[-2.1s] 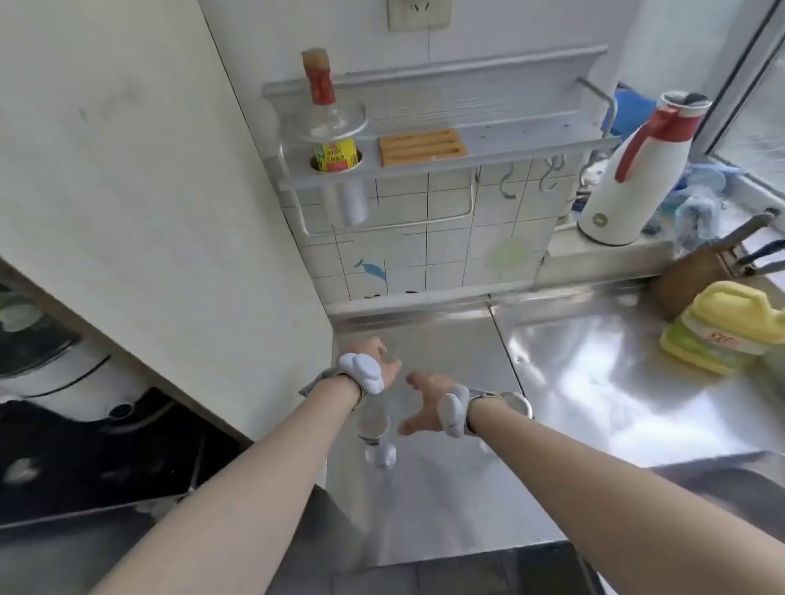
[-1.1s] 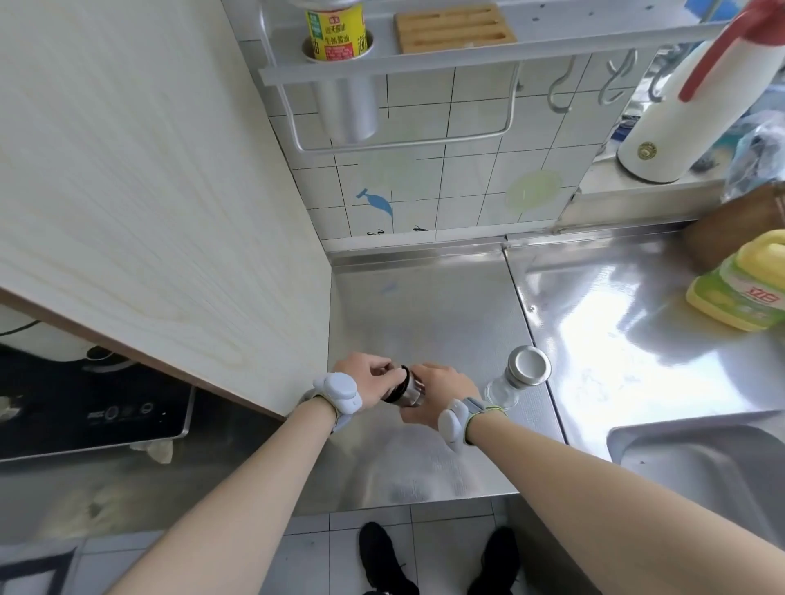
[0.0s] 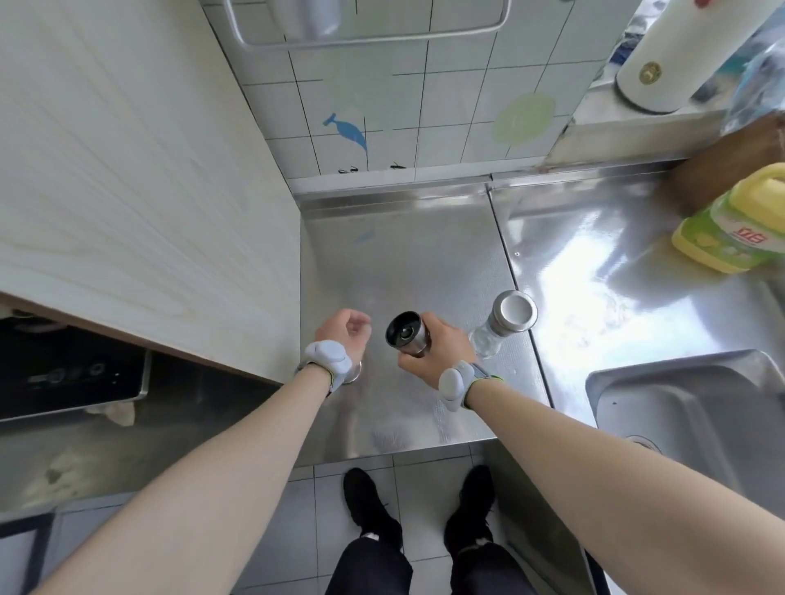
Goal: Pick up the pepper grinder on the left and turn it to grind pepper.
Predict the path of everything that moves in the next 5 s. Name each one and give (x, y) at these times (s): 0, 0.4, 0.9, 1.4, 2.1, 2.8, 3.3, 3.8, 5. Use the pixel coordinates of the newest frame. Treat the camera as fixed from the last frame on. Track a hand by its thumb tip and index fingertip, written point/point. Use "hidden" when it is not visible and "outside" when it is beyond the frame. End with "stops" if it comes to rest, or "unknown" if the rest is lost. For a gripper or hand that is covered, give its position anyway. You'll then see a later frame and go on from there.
glass and steel pepper grinder: (412, 337) (419, 348) (423, 334) (426, 336) (425, 332) (430, 330) (431, 334) (437, 335) (442, 338)
left hand: (367, 328)/(370, 323) (409, 342)/(403, 340) (410, 316)/(396, 323) (403, 334)/(411, 323) (409, 324)/(409, 317) (411, 331)/(417, 317) (414, 332)/(420, 317) (418, 330)/(421, 319) (425, 331)/(423, 318)
right hand: (402, 355)/(413, 337) (406, 368)/(417, 345) (411, 356)/(419, 330) (412, 354)/(419, 330) (409, 353)/(421, 329) (414, 350)/(425, 325) (416, 352)/(426, 327) stops

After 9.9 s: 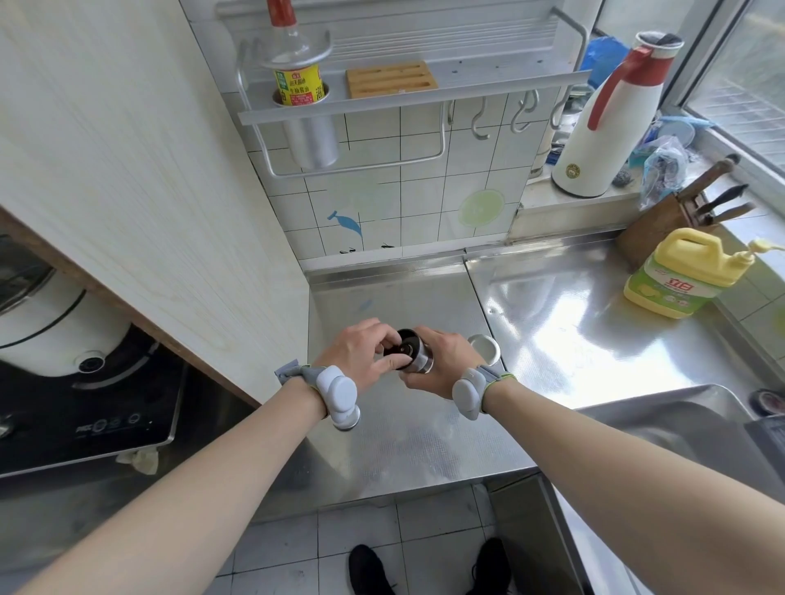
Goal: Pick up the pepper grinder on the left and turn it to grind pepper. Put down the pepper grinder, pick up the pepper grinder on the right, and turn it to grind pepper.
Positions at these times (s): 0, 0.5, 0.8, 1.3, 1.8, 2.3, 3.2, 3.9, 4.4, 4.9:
glass and steel pepper grinder: (415, 353) (407, 356) (404, 357) (403, 359) (398, 368) (399, 362) (387, 355) (397, 357) stops
left hand: (407, 356)/(397, 341) (405, 371)/(405, 326) (408, 364)/(392, 347) (406, 376)/(406, 334) (395, 331)/(362, 372) (406, 365)/(381, 355) (379, 332)/(371, 323) (423, 340)/(419, 318) (499, 347)/(494, 324) (499, 350)/(480, 336)
right hand: (402, 372)/(410, 350) (399, 379)/(406, 350) (404, 376)/(416, 368) (402, 378)/(417, 367) (397, 380)/(405, 368) (398, 380)/(412, 370) (379, 377)/(385, 353) (399, 397)/(416, 370) (469, 386)/(491, 372) (469, 368)/(478, 362)

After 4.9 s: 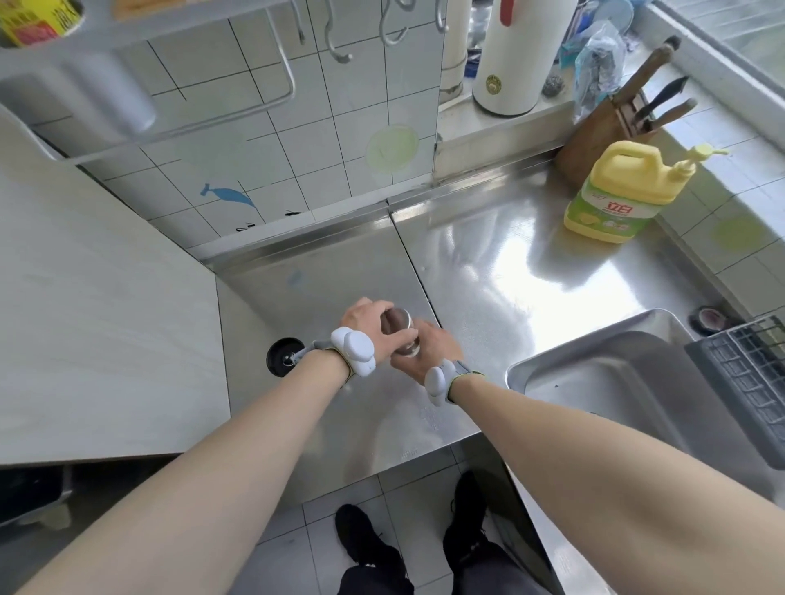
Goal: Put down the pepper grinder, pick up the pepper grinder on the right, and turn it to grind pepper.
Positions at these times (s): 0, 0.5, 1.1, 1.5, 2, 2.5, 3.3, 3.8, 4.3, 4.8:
glass and steel pepper grinder: (406, 345) (436, 333) (435, 329) (430, 345) (401, 345) (387, 325) (383, 315) (389, 315) (391, 319) (392, 321)
round steel grinder cap: (396, 323) (393, 324) (392, 365) (384, 373) stops
left hand: (415, 333)/(396, 317) (414, 331)/(403, 329) (403, 378)/(376, 353) (400, 324)/(398, 328) (395, 339)/(381, 341) (372, 308)/(359, 318) (373, 309)/(366, 301) (379, 313)/(374, 304) (375, 318)/(376, 309) (373, 326)/(377, 313)
right hand: (392, 352)/(402, 342) (437, 353)/(445, 338) (431, 343)/(445, 335) (431, 363)/(442, 350) (395, 369)/(405, 348) (382, 349)/(391, 331) (379, 337)/(385, 318) (384, 340)/(390, 320) (386, 342)/(392, 323) (385, 346)/(391, 326)

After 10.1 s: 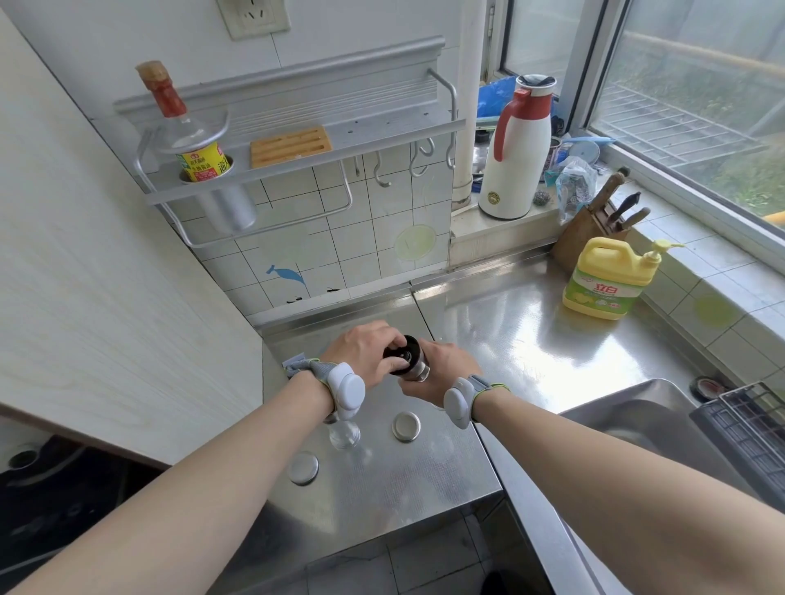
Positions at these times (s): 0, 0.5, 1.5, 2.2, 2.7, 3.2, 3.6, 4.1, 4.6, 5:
glass and steel pepper grinder: (413, 361) (414, 360) (415, 360) (408, 367) (399, 371) (405, 366) stops
left hand: (403, 359)/(401, 344) (403, 360)/(402, 345) (403, 360)/(402, 346) (404, 379)/(409, 339) (404, 353)/(377, 363) (399, 382)/(404, 346) (412, 374)/(378, 366) (406, 332)/(371, 362) (399, 382)/(394, 357) (407, 357)/(376, 368)
right hand: (404, 379)/(408, 360) (405, 377)/(411, 360) (406, 377)/(410, 359) (407, 390)/(424, 380) (402, 391)/(413, 378) (400, 389)/(416, 380) (404, 393)/(417, 382) (401, 385)/(410, 374) (398, 388)/(416, 380) (400, 384)/(411, 376)

